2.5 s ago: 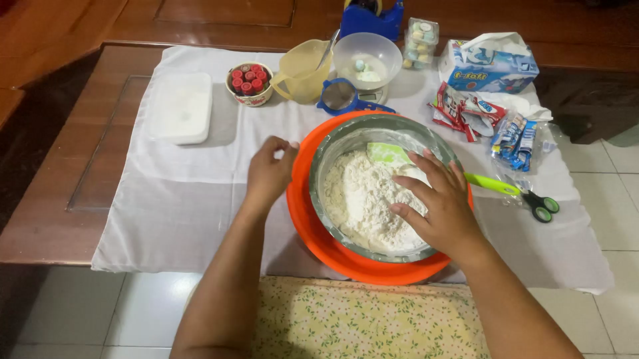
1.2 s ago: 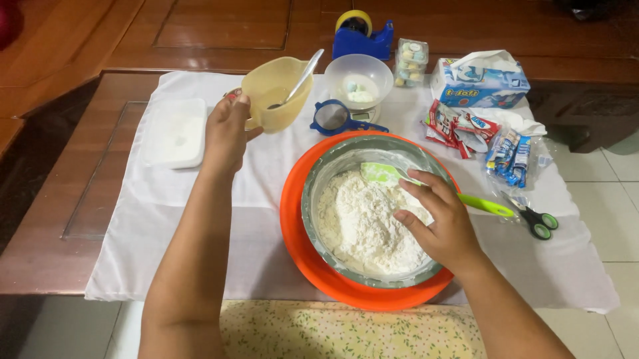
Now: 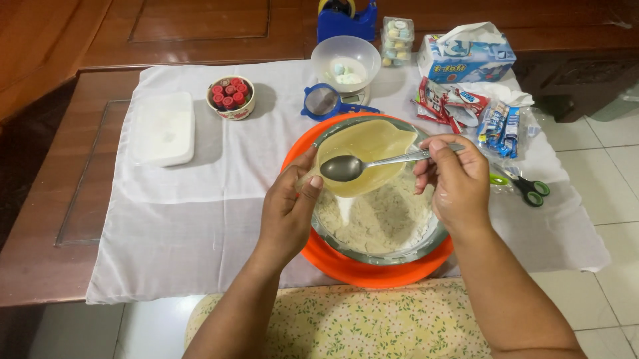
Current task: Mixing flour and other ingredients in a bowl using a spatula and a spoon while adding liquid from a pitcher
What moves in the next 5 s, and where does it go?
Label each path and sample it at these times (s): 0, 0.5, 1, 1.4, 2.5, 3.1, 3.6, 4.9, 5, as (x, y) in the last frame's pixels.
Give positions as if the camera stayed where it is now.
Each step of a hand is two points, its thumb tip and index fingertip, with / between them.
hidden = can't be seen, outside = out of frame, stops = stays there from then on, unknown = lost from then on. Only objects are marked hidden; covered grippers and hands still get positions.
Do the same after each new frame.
yellow plastic pitcher: (361, 157) (358, 156) (346, 150) (343, 148) (362, 158) (331, 142) (324, 139) (345, 147) (337, 145)
metal spoon: (384, 161) (403, 151) (464, 166) (449, 199) (389, 160) (425, 169) (401, 206) (389, 145) (399, 143)
left hand: (318, 176)/(322, 185) (316, 174)/(321, 181) (307, 174)/(311, 166) (304, 173)/(309, 169) (321, 176)/(321, 186) (297, 168)/(298, 160) (288, 159)/(294, 171) (306, 166)/(309, 174) (300, 163)/(304, 174)
right hand: (437, 140)/(427, 143) (467, 131)/(457, 134) (535, 151)/(524, 149) (490, 217)/(485, 207) (443, 144)/(433, 145) (490, 159)/(481, 153) (438, 226)/(428, 223) (445, 128)/(435, 128) (458, 128)/(449, 128)

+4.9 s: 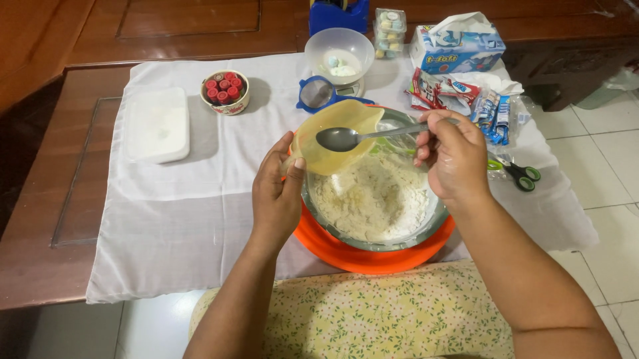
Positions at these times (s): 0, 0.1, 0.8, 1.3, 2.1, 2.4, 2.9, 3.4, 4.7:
yellow plastic pitcher: (336, 136) (328, 134) (296, 122) (298, 122) (245, 127) (241, 133) stops
metal spoon: (379, 134) (390, 132) (404, 157) (403, 121) (269, 122) (260, 122) stops
green spatula: (409, 152) (409, 152) (409, 152) (409, 152) (409, 152) (409, 152) (409, 161) (389, 173) (383, 180)
left hand: (298, 156)/(301, 164) (292, 153)/(296, 164) (263, 143)/(272, 157) (261, 145)/(271, 159) (221, 143)/(229, 147) (219, 148)/(226, 151) (222, 145)/(204, 152) (295, 166)/(298, 164) (298, 162)/(305, 165)
right hand: (435, 115)/(425, 115) (447, 114)/(438, 115) (435, 156)/(427, 155) (467, 107)/(457, 107) (334, 130)/(334, 119) (399, 154)/(396, 142) (432, 161)/(432, 154) (419, 171)/(418, 177) (433, 177)/(415, 173)

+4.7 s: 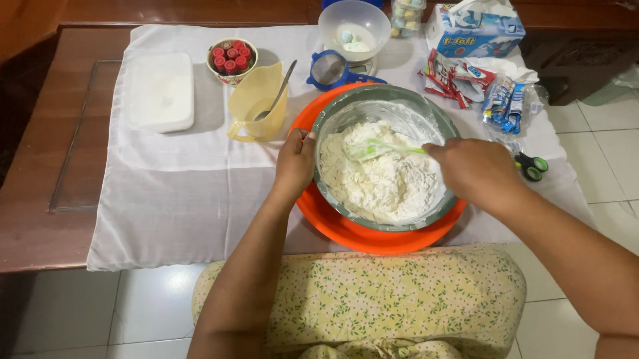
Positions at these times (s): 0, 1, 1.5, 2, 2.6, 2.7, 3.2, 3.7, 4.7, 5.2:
green spatula: (411, 151) (431, 178) (411, 155) (404, 166) (416, 160) (419, 148) (437, 155) (408, 161) (415, 144) (398, 157)
gray mixing bowl of flour: (387, 158) (384, 156) (374, 147) (377, 151) (382, 153) stops
left hand: (311, 136)/(317, 139) (307, 135)/(313, 140) (306, 164)/(314, 168) (305, 154)/(311, 158) (310, 132)/(313, 143) (306, 136)/(312, 146) (303, 147)/(310, 158) stops
right hand: (451, 157)/(431, 152) (497, 200)/(485, 196) (441, 166)/(426, 151) (429, 181)/(420, 173) (442, 169)/(433, 160) (442, 158)/(436, 148) (460, 174)/(462, 172) (442, 183)/(426, 168) (439, 157)/(436, 164) (432, 166)/(414, 158)

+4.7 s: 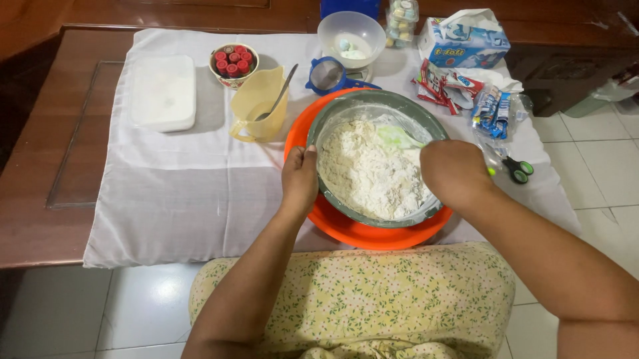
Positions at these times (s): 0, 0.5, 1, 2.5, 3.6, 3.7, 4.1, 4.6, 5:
green spatula: (415, 145) (400, 157) (395, 168) (424, 177) (438, 129) (440, 142) (408, 153) (416, 170) (434, 125)
gray mixing bowl of flour: (379, 159) (379, 158) (381, 158) (380, 156) (382, 152) (380, 147) (383, 148) (380, 150) (387, 146)
left hand: (309, 148)/(314, 158) (310, 148)/(313, 158) (309, 148)/(312, 158) (305, 148)/(313, 153) (318, 161)/(316, 167) (319, 159)/(315, 165) (325, 160)/(322, 161) (308, 140)/(311, 147) (328, 164)/(328, 167)
right hand: (437, 158)/(434, 165) (431, 167)/(413, 159) (427, 177)/(406, 169) (472, 192)/(454, 176) (462, 142)/(463, 139) (460, 162)/(461, 151) (435, 169)/(423, 155) (449, 193)/(436, 175) (472, 146)/(463, 140)

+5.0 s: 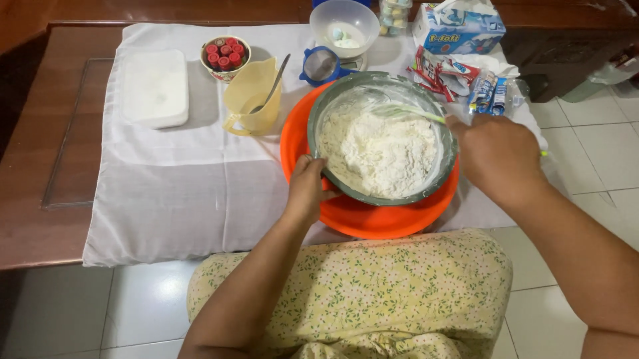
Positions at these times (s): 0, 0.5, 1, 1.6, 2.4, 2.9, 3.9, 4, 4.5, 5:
green spatula: (429, 116) (399, 152) (415, 143) (437, 143) (419, 159) (415, 141) (414, 152) (416, 158) (406, 154) (395, 117)
left hand: (324, 159)/(324, 161) (319, 149)/(318, 155) (316, 145)/(313, 150) (318, 149)/(313, 152) (309, 146)/(316, 148) (317, 150)/(315, 153) (325, 153)/(322, 158) (321, 145)/(320, 153) (312, 143)/(315, 153) (316, 145)/(313, 156)
right hand: (468, 136)/(459, 130) (430, 172)/(415, 159) (435, 156)/(432, 148) (460, 159)/(462, 163) (462, 183)/(440, 162) (451, 154)/(429, 144) (437, 180)/(424, 157) (444, 182)/(428, 164) (434, 167)/(420, 156) (421, 132)/(412, 125)

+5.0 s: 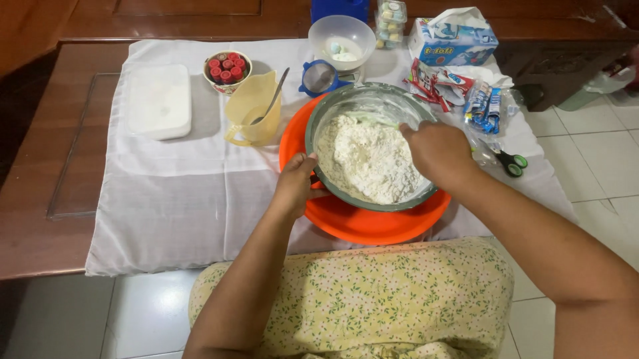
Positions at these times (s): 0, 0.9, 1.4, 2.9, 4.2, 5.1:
yellow plastic pitcher: (253, 110) (253, 110) (253, 110) (253, 110) (395, 132) (383, 126)
metal spoon: (274, 98) (274, 98) (274, 98) (274, 98) (403, 148) (417, 135)
green spatula: (391, 126) (402, 167) (412, 127) (493, 105) stops
left hand: (316, 154)/(313, 164) (314, 156)/(312, 165) (317, 157)/(317, 165) (224, 125)/(226, 136) (356, 147)/(353, 173) (346, 144)/(345, 168)
right hand: (417, 140)/(408, 133) (437, 175)/(414, 168) (438, 135)/(425, 133) (380, 170)/(385, 140) (432, 139)/(434, 121) (482, 121)/(470, 128)

